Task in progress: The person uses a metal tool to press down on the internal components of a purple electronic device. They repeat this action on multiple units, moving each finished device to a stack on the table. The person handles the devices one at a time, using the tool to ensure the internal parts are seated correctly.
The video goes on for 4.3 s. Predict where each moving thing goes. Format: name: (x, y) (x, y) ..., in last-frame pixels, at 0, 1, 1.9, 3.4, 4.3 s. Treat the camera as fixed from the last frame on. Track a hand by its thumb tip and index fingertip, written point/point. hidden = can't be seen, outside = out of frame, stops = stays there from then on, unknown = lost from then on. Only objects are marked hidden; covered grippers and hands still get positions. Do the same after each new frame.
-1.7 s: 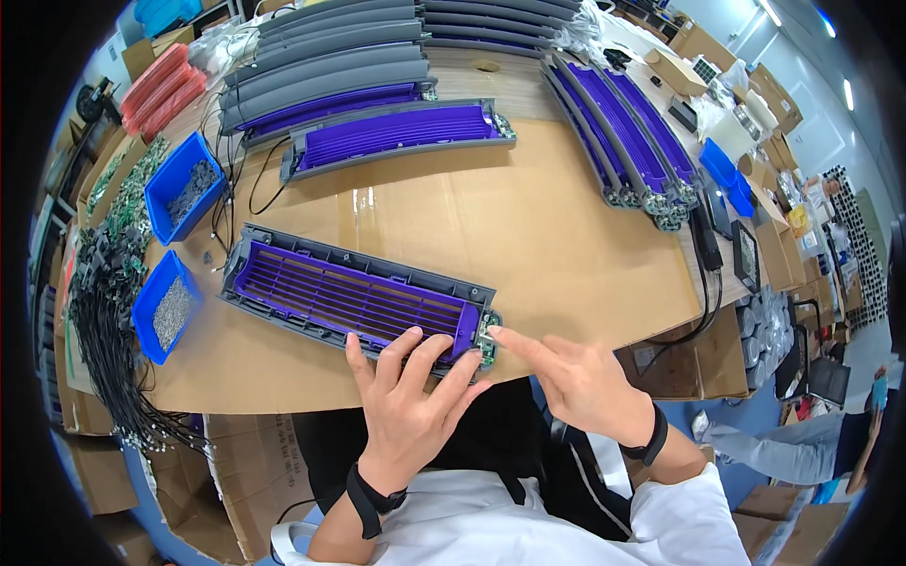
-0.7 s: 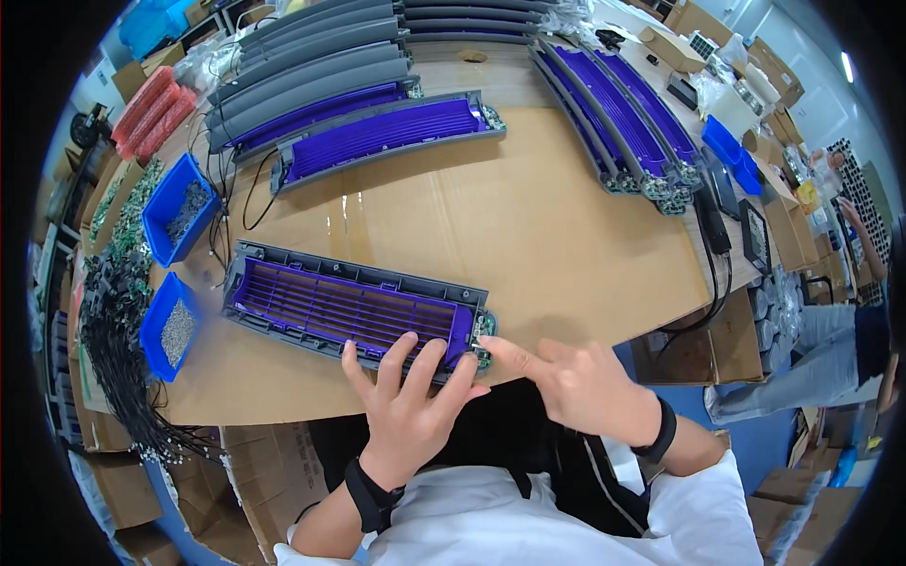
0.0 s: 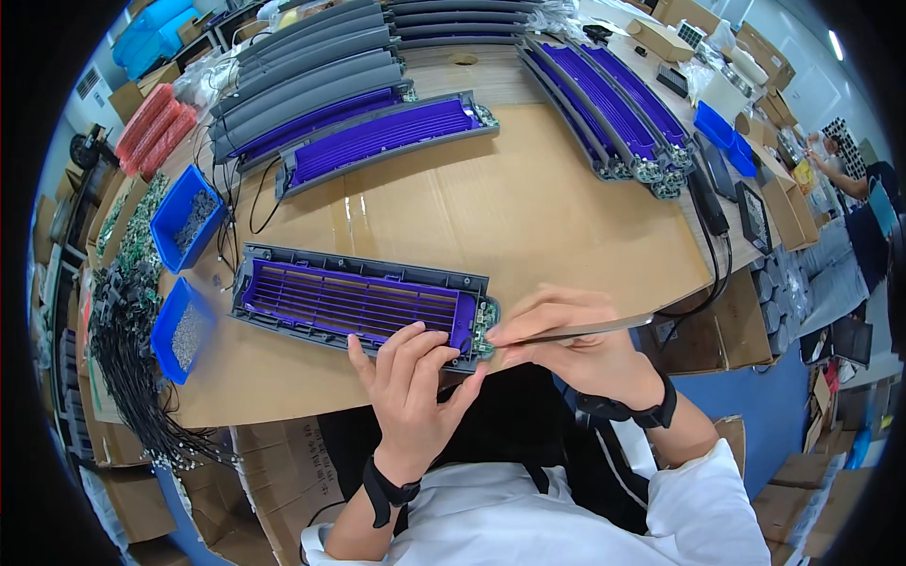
metal tweezers: (573, 333) (501, 292) (488, 288) (418, 274) hidden
gray and purple grille device: (362, 306) (360, 304) (360, 304) (356, 302) (633, 84)
left hand: (476, 366)/(452, 357) (480, 360)/(454, 354) (485, 371)/(462, 358) (481, 377)/(458, 362) (355, 350)/(341, 327)
right hand: (508, 353)/(498, 337) (474, 345)/(473, 340) (471, 343)/(469, 334) (450, 310)/(464, 284) (669, 120)/(689, 129)

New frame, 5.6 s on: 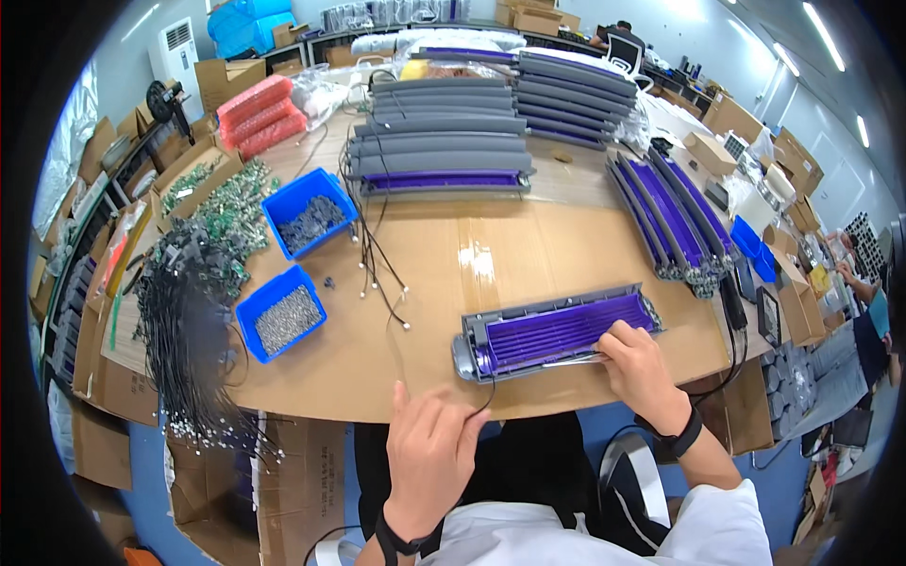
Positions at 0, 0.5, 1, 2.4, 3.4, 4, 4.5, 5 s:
metal tweezers: (573, 361) (491, 426) (504, 404) (511, 440) (524, 424) (534, 403) (500, 404) (532, 395)
gray and purple grille device: (558, 334) (559, 342) (562, 341) (557, 342) (561, 350) (556, 348) (528, 346) (522, 345)
left hand: (473, 416)/(471, 412) (520, 462)/(518, 449) (501, 419)/(496, 384) (495, 423)/(494, 401) (483, 415)/(495, 397) (480, 412)/(492, 394) (433, 387)/(458, 367) (475, 391)/(493, 374)
right hand: (606, 355)/(604, 352) (524, 408)/(523, 402) (535, 398)/(519, 391) (532, 410)/(539, 401) (546, 398)/(525, 387) (561, 379)/(534, 377) (533, 381)/(506, 373) (566, 376)/(538, 371)

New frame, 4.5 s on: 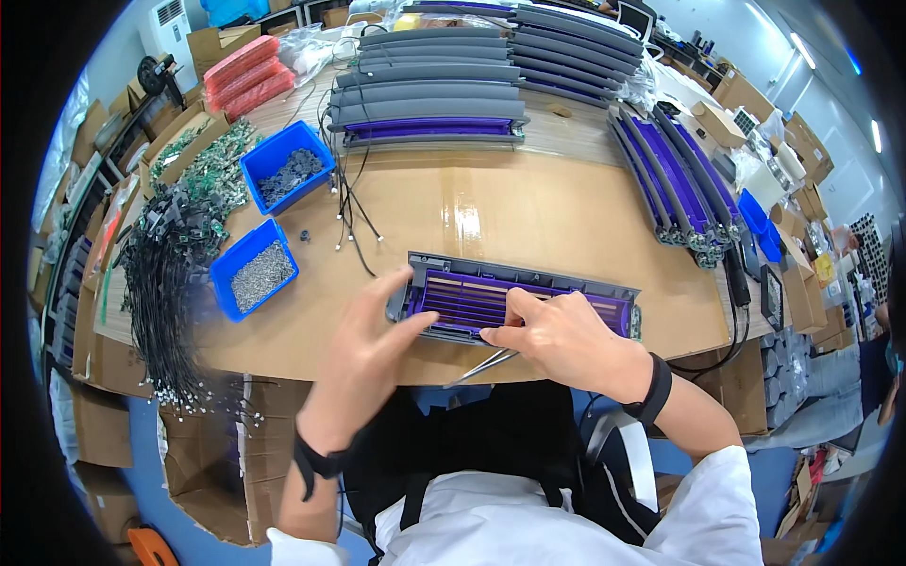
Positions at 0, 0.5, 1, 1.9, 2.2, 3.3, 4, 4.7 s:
metal tweezers: (484, 366) (519, 359) (527, 372) (543, 350) (537, 374) (574, 333) (542, 351) (538, 348)
gray and purple grille device: (515, 304) (509, 303) (498, 295) (488, 289) (479, 282) (464, 280) stops
left hand: (413, 346)/(438, 324) (457, 351)/(477, 333) (427, 333)/(447, 323) (489, 340)/(512, 328) (465, 324)/(484, 321) (536, 377)/(535, 361) (540, 376)/(543, 358) unknown
right hand: (521, 344)/(492, 333) (557, 340)/(527, 334) (567, 353)/(539, 345) (573, 338)/(562, 330) (574, 352)/(558, 341) (567, 365)/(564, 363) (567, 348)/(561, 338) (565, 343)/(556, 333)

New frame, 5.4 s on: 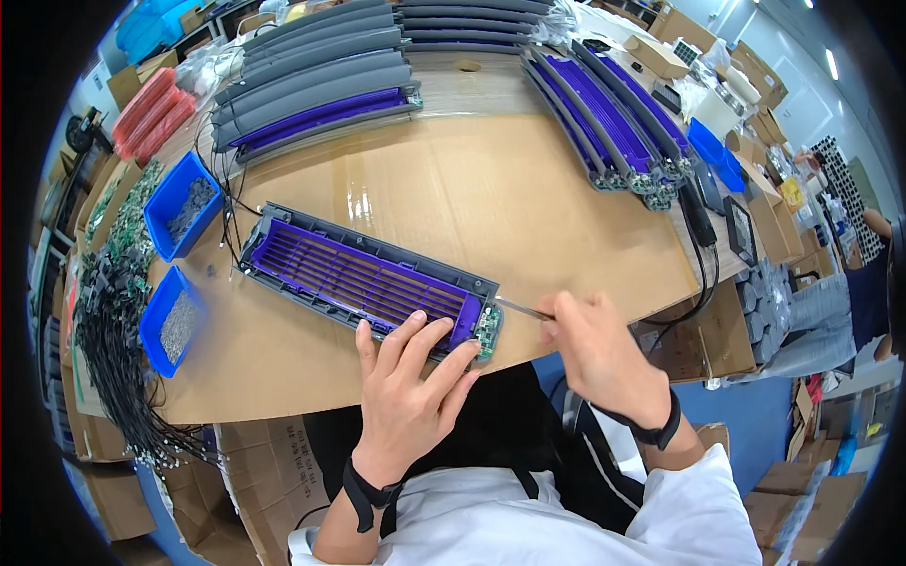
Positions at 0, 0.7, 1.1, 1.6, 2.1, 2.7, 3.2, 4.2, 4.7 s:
metal tweezers: (527, 310) hidden hidden (571, 273) (547, 330) (511, 294) (459, 321) (527, 302) (733, 170)
gray and purple grille device: (368, 282) (370, 286) (369, 284) (368, 281) (367, 283) (367, 281) (373, 276) (434, 298) (616, 119)
left hand: (466, 373)/(472, 351) (473, 376)/(469, 352) (469, 370)/(469, 348) (465, 367)/(441, 346) (466, 368)/(455, 349) (470, 369)/(454, 355) (474, 370)/(454, 348) (391, 387)/(386, 369) (361, 363)/(360, 350)
right hand: (552, 332)/(529, 303) (530, 370)/(484, 329) (525, 371)/(479, 328) (538, 304)/(512, 278) (500, 349)/(489, 342) (479, 330)/(481, 323) (477, 341)/(483, 326) (538, 334)/(519, 308) (706, 196)/(696, 181)

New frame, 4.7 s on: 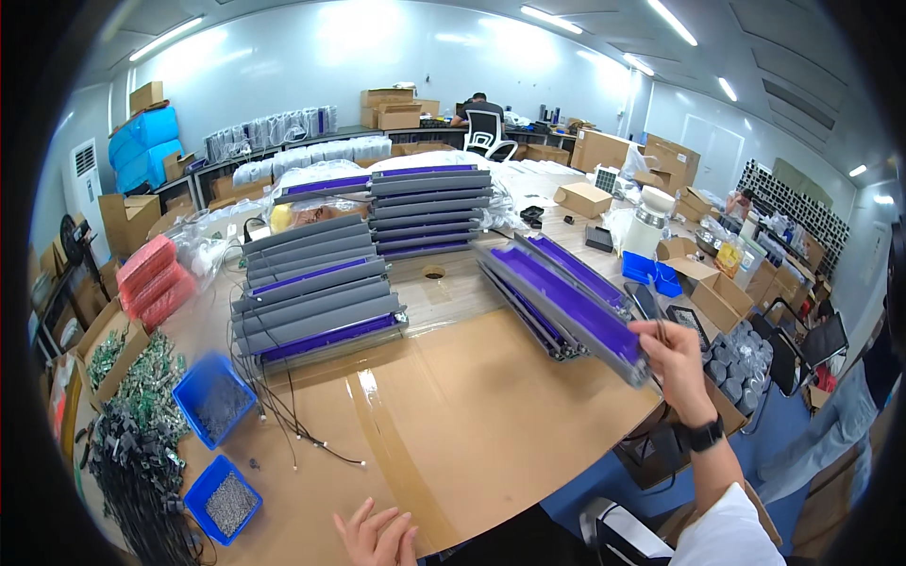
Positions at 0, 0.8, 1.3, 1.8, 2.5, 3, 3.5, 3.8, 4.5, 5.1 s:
metal tweezers: (657, 311) (370, 298) (331, 294) (336, 289) (374, 339) (409, 380) (485, 436) (540, 471) (491, 553) hidden
gray and purple grille device: (563, 306) (554, 286) stops
gray and purple grille device: (309, 279) (309, 279) (301, 284) (310, 277) (384, 358) (375, 356) (487, 471) (468, 470) (470, 467) (462, 476)
gray and purple grille device: (313, 304) (313, 304) (313, 304) (316, 304) (382, 387) (375, 379) stops
gray and purple grille device: (317, 323) (317, 323) (317, 323) (323, 321) (392, 400) (389, 393) stops
left hand: (411, 527)/(410, 518) (429, 526)/(422, 514) (432, 527)/(421, 515) (431, 523)/(422, 513) (431, 521)/(423, 512) (408, 543)/(411, 541) (353, 564)/(336, 551) (408, 557)/(374, 526) (435, 532)/(406, 475) (449, 540)/(418, 499)
right hand: (641, 341)/(631, 332) (390, 302)/(386, 287) (357, 305)/(348, 283) (364, 309)/(360, 282) (451, 388)/(444, 366) (434, 355)/(425, 347) (574, 410)/(576, 401) (544, 445)/(535, 446) (505, 528)/(504, 525) (538, 534)/(518, 524)

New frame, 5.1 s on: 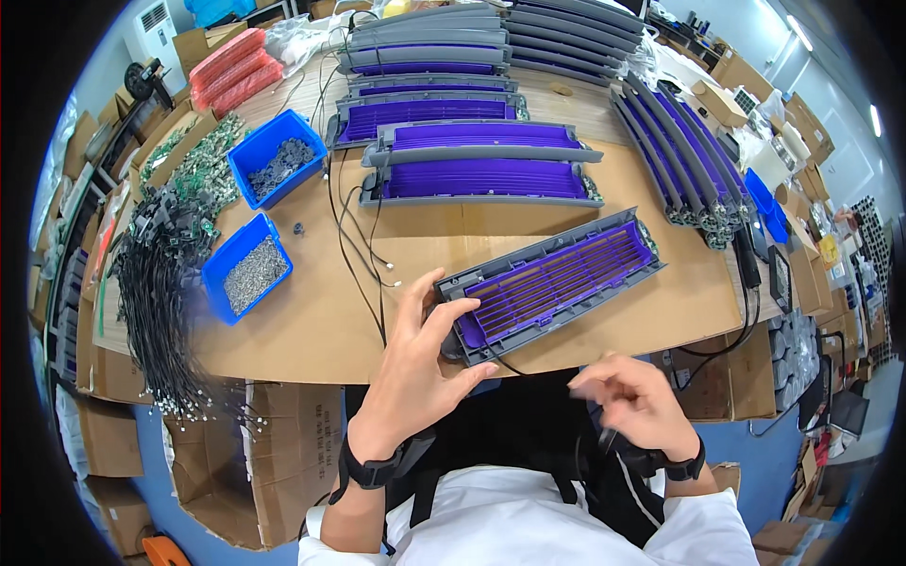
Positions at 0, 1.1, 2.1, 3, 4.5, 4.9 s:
metal tweezers: hidden (505, 338) (491, 382) (538, 344) (502, 377) (542, 366)
gray and purple grille device: (548, 289) (550, 286) (549, 284) (535, 307) (519, 310) (517, 306)
left hand: (492, 372)/(480, 306) (488, 375)/(484, 344) (483, 373)/(476, 353) (444, 381)/(458, 358) (472, 362)/(477, 352) (468, 353)/(462, 343)
right hand: (597, 402)/(581, 380) (522, 352)/(512, 349) (515, 365)/(516, 356) (550, 347)/(536, 338) (522, 358)/(500, 341) (565, 346)/(540, 339)

